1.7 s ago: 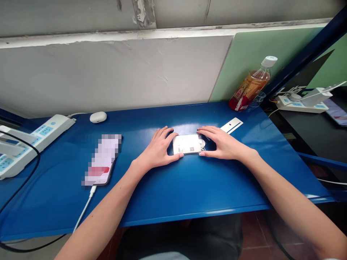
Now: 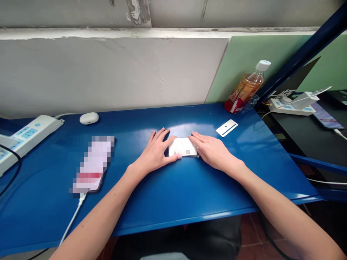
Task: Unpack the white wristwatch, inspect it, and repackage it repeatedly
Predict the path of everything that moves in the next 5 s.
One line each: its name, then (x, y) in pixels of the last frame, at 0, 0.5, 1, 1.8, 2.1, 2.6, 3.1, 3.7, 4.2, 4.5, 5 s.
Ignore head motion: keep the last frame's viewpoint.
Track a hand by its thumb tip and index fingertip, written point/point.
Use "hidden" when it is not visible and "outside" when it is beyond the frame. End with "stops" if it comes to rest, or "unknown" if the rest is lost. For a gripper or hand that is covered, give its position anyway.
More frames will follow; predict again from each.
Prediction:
white wristwatch: hidden (196, 145) (195, 144) (201, 142) (202, 142) (207, 134) (219, 119) (191, 146) (202, 147) (194, 131) (187, 129)
clear plastic pouch with white card insert: (183, 147) (181, 145) (181, 146) (181, 144) (182, 145) (182, 144) (183, 144) (181, 141) (177, 145) stops
left hand: (181, 156)/(176, 139) (178, 154)/(174, 136) (180, 157)/(176, 135) (178, 155)/(174, 136) (180, 156)/(175, 134) (178, 153)/(174, 137) (179, 153)/(174, 132) (186, 153)/(191, 139) (184, 151)/(190, 148) (193, 150)/(199, 154) (191, 146)/(202, 155)
right hand: (198, 145)/(189, 138) (201, 142)/(195, 138) (195, 150)/(190, 142) (207, 144)/(204, 141) (198, 150)/(194, 141) (206, 139)/(202, 134) (221, 121)/(218, 119) (193, 151)/(186, 145) (197, 151)/(194, 145) (192, 127)/(181, 131) (190, 117)/(175, 126)

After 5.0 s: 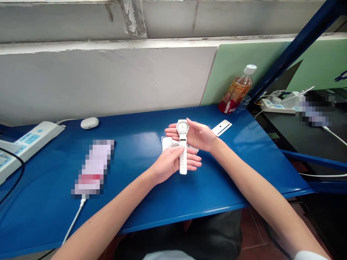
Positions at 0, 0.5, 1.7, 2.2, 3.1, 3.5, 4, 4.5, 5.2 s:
white wristwatch: (183, 130) (184, 132) (185, 130) (199, 115) (190, 129) (184, 136) stops
left hand: (187, 146)/(197, 153) (189, 148)/(198, 156) (188, 148)/(197, 157) (186, 144)/(198, 154) (188, 149)/(193, 140) (191, 149)/(196, 151) stops
right hand: (185, 119)/(171, 127) (184, 120)/(169, 129) (188, 117)/(171, 130) (205, 106)/(191, 106) (188, 121)/(176, 126) (184, 126)/(169, 127) (197, 109)/(172, 122) (203, 107)/(173, 121) (200, 110)/(173, 122)

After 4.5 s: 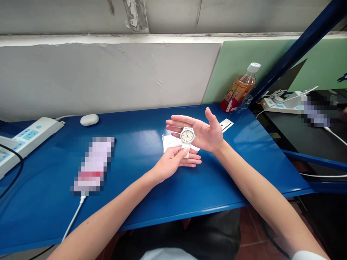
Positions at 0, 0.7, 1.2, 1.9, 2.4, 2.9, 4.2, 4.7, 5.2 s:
white wristwatch: (187, 136) (186, 136) (186, 135) (185, 131) (186, 132) (187, 134) (185, 131) (189, 139) (206, 135)
clear plastic pouch with white card insert: (175, 142) (175, 142) (175, 142) (175, 142) (175, 142) (175, 142) (175, 142) (175, 142) (184, 142)
left hand: (193, 147)/(197, 153) (193, 147)/(197, 152) (192, 146)/(196, 151) (182, 139)/(189, 147) (178, 134)/(194, 144) (189, 142)/(196, 152) (185, 140)/(192, 148) (184, 147)/(184, 144) (181, 150)/(179, 136)
right hand: (205, 105)/(174, 119) (202, 108)/(175, 120) (201, 112)/(174, 123) (195, 137)/(178, 117) (185, 129)/(180, 122) (203, 107)/(175, 119) (191, 129)/(179, 121) (196, 141)/(188, 133) (206, 130)/(203, 132)

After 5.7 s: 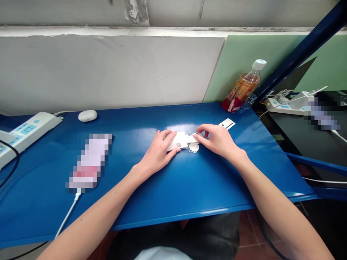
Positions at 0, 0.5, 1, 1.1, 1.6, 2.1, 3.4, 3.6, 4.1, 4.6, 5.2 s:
white wristwatch: (194, 138) (191, 139) (191, 140) (190, 140) (187, 139) hidden hidden hidden hidden hidden hidden
right hand: (195, 135)/(197, 135) (195, 141)/(190, 143) (197, 140)/(194, 138) (196, 141)/(192, 142) (192, 142)/(185, 141) (193, 146)/(184, 144) (191, 154)/(181, 139) (189, 153)/(182, 137) (188, 147)/(184, 138) (188, 149)/(183, 137) (180, 154)/(182, 137)

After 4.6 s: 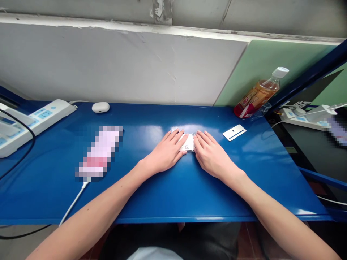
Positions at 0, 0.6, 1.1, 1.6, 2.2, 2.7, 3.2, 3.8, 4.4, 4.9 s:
white wristwatch: hidden hidden hidden hidden (199, 140) (193, 140) (192, 140) (189, 142) (189, 143) (188, 139)
clear plastic pouch with white card insert: (188, 142) (187, 142) (193, 144) (196, 136) (195, 148) (191, 145) (190, 144) (187, 146) (186, 147) (187, 142)
left hand: (187, 151)/(189, 137) (185, 151)/(188, 137) (187, 150)/(193, 138) (173, 133)/(178, 126) (190, 161)/(196, 132) (188, 159)/(187, 131) (187, 154)/(187, 134) (180, 151)/(179, 140) (175, 144)/(180, 140) (184, 158)/(184, 131)
right hand: (195, 151)/(191, 138) (187, 154)/(191, 138) (203, 140)/(193, 136) (213, 133)/(209, 132) (203, 133)/(201, 138) (197, 158)/(195, 132) (197, 159)/(193, 131) (194, 160)/(193, 131) (192, 162)/(192, 133) (192, 157)/(193, 129)

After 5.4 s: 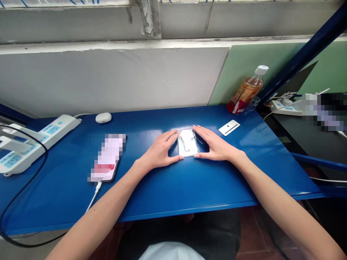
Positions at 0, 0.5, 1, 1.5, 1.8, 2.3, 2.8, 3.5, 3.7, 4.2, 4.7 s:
right hand: (195, 158)/(192, 128) (196, 157)/(193, 128) (197, 156)/(193, 129) (196, 157)/(192, 129) (196, 147)/(194, 129) (198, 150)/(194, 131) (199, 154)/(194, 131) (198, 154)/(195, 131) (198, 154)/(195, 131) (198, 155)/(194, 131) (201, 142)/(193, 140)

